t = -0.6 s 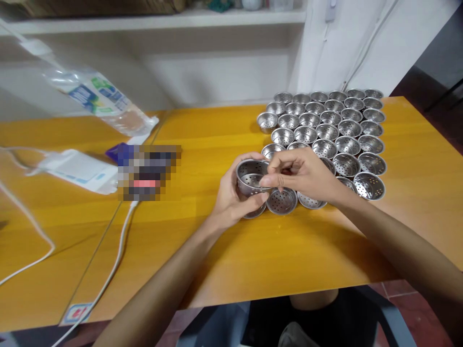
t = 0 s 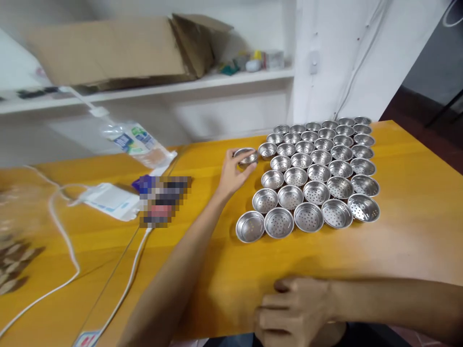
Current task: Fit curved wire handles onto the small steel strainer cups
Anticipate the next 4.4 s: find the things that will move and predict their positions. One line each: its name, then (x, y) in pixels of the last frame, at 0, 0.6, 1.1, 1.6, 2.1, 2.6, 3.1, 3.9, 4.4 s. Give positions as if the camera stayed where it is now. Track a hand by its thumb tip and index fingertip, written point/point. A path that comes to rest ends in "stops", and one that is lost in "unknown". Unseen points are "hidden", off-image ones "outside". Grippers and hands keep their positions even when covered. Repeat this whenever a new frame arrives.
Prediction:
steel strainer cup: (245, 157) (260, 161) stops
steel strainer cup: (250, 227) (250, 227) (250, 227) (219, 220) (248, 176) stops
steel strainer cup: (279, 223) (279, 223) (279, 223) (279, 223) (279, 223) (279, 223) (234, 212) (243, 196) (241, 197)
left hand: (257, 162)/(254, 150) (269, 169)/(261, 153) (242, 192)/(239, 173) (230, 228)/(219, 201) (254, 186)/(246, 172) (251, 199)/(251, 184) (224, 226)/(231, 225) (235, 210)/(236, 199) (225, 167)/(223, 170)
right hand: (258, 327)/(266, 327) (262, 311)/(269, 312) (261, 310)/(267, 311) (263, 311)/(266, 310) (263, 308)/(268, 309) (264, 305)/(267, 308) (263, 311)/(267, 311) (263, 305)/(267, 306) (400, 141)/(394, 135)

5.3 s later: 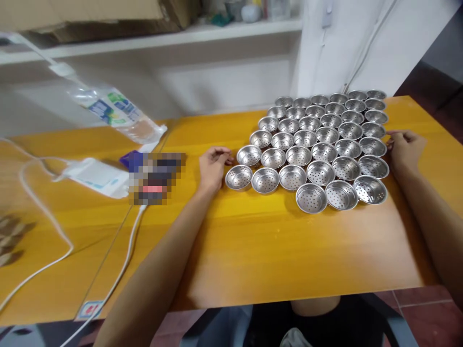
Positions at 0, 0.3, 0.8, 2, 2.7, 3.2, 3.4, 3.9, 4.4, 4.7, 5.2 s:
steel strainer cup: (260, 140) (260, 140) (260, 140) (263, 144) (279, 140) stops
steel strainer cup: (249, 155) (249, 155) (249, 155) (257, 161) (275, 159) stops
steel strainer cup: (238, 177) (238, 177) (238, 177) (257, 184) (273, 186) stops
steel strainer cup: (311, 199) (311, 199) (311, 199) (311, 199) (311, 199) (313, 234) (283, 145) (277, 140) (269, 135) (255, 129) (240, 127)
curved wire handle: hidden hidden hidden hidden hidden hidden hidden hidden (269, 139) (261, 189) (252, 244)
left hand: (231, 153)/(229, 151) (231, 154)/(230, 152) (232, 155)/(232, 153) (253, 104)/(262, 102) (243, 115)/(244, 118) (312, 276)/(312, 226) (307, 180)/(305, 129) (277, 164)/(296, 121) (285, 164)/(285, 112) (267, 152)/(264, 116) (251, 119)/(234, 92)
right hand: (398, 138)/(390, 133) (399, 138)/(391, 133) (399, 138)/(391, 132) (399, 86)/(382, 96) unknown

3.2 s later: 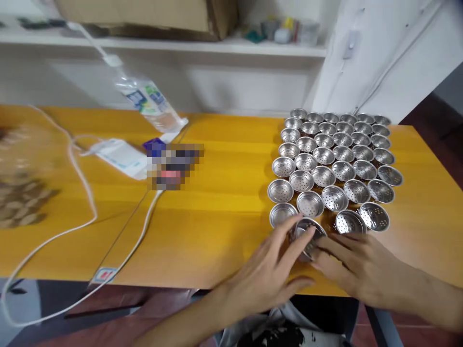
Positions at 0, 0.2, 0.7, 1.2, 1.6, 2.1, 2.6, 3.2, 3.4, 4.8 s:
steel strainer cup: (281, 191) (281, 191) (281, 191) (281, 191) (281, 191) (281, 191) (281, 191) (281, 191) (281, 191) (249, 112)
steel strainer cup: (310, 237) (298, 160) (290, 153) (286, 149) (273, 140) (256, 133) stops
steel strainer cup: (283, 215) (283, 215) (283, 215) (283, 215) (283, 215) (283, 215) (284, 202) (249, 123) (230, 135) hidden
curved wire handle: hidden hidden hidden (288, 155) (273, 194) (255, 240) stops
curved wire handle: hidden hidden hidden hidden hidden hidden hidden (281, 203) hidden (274, 230)
left hand: (304, 272)/(312, 229) (314, 191)/(319, 153) (286, 173)/(309, 140) (294, 174)/(301, 130) (279, 160)/(280, 129) (266, 128)/(255, 101) (284, 233)/(295, 170) (260, 142)/(258, 109) (244, 134)/(236, 121) (268, 131)/(255, 105)
right hand: (325, 254)/(317, 256) (308, 186)/(305, 186) (299, 162)/(301, 171) (292, 160)/(301, 167) unknown

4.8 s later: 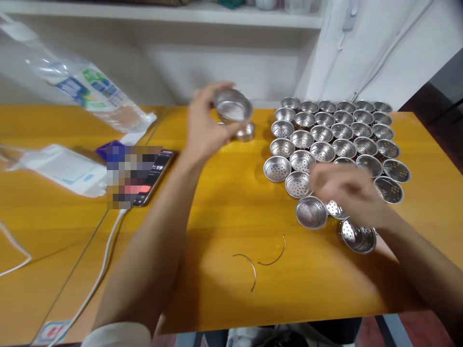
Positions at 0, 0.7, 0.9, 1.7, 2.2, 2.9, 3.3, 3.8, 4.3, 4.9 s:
steel strainer cup: (276, 169) (275, 169) (276, 168) (252, 113) (215, 121) (213, 122) (213, 122) hidden hidden hidden
steel strainer cup: (232, 105) (220, 121) (216, 126) (217, 129) (218, 132) (218, 132) (218, 132) hidden hidden hidden
steel strainer cup: (298, 184) (298, 184) (298, 184) (298, 184) (298, 184) (293, 184) (289, 162) (262, 123) (204, 106) (210, 114)
steel strainer cup: (312, 212) (312, 212) (312, 212) (312, 212) (312, 212) (312, 212) (312, 212) (312, 212) (308, 214) (303, 216)
curved wire handle: (313, 173) (292, 298) (292, 298) (292, 298) (292, 298) (292, 298) (292, 298) (292, 298) hidden hidden
curved wire handle: hidden hidden hidden (305, 181) (295, 216) (286, 246) stops
right hand: (316, 192)/(326, 209) (283, 180)/(283, 182) (282, 174)/(281, 180) (293, 190)/(300, 208) (270, 315)/(244, 303) (295, 189)/(298, 198) (297, 157)/(309, 167) (330, 139)/(333, 169) unknown

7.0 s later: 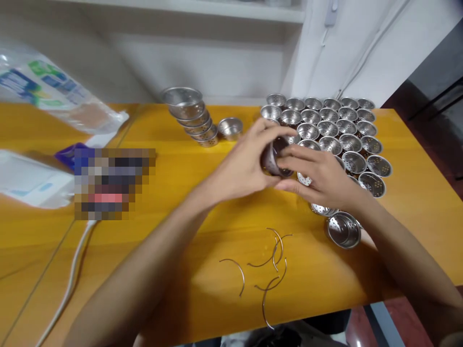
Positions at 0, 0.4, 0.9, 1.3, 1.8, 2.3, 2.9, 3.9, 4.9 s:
steel strainer cup: (265, 149) (265, 149) (265, 149) (265, 149) (260, 150) (267, 140) (154, 70) (159, 72) hidden
steel strainer cup: (276, 157) (275, 165) (276, 162) (235, 119) (178, 92) (163, 89) hidden hidden hidden
steel strainer cup: (308, 178) (308, 178) (308, 178) (308, 178) (308, 178) (308, 178) (308, 178) (291, 152) (213, 98)
curved wire handle: hidden hidden hidden hidden hidden hidden (273, 229) (300, 246) (300, 246)
left hand: (292, 181)/(301, 134) (279, 189)/(301, 135) (274, 183)/(298, 142) (250, 147)/(243, 94) (208, 103)/(184, 81) (291, 166)/(293, 120) (208, 91)/(151, 45) (303, 169)/(305, 125) unknown
right hand: (276, 180)/(276, 173) (279, 177)/(293, 180) (285, 171)/(312, 180) (313, 159)/(316, 187) (260, 168)/(261, 163) (272, 145)/(291, 160) (264, 272)/(281, 259) (299, 139)/(293, 150) (273, 201)/(277, 200)

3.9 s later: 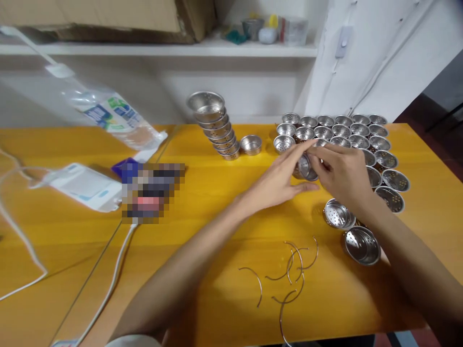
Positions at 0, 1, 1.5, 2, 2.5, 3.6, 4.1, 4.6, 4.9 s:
steel strainer cup: (307, 166) (243, 121) (204, 95) stops
steel strainer cup: (339, 214) (337, 211) (337, 210) (322, 169) (312, 172) (232, 166) stops
steel strainer cup: (323, 164) (323, 164) (323, 164) hidden hidden (314, 168) (292, 182) (294, 191) (284, 173)
curved wire handle: hidden (293, 205) (309, 229) stops
right hand: (315, 155)/(309, 164) (290, 212)/(294, 211) (342, 191)/(337, 199) (338, 160)/(330, 157) (313, 169)/(327, 191) (316, 174)/(316, 178) (303, 199)/(306, 198) (301, 209)/(315, 212) (343, 169)/(333, 198)

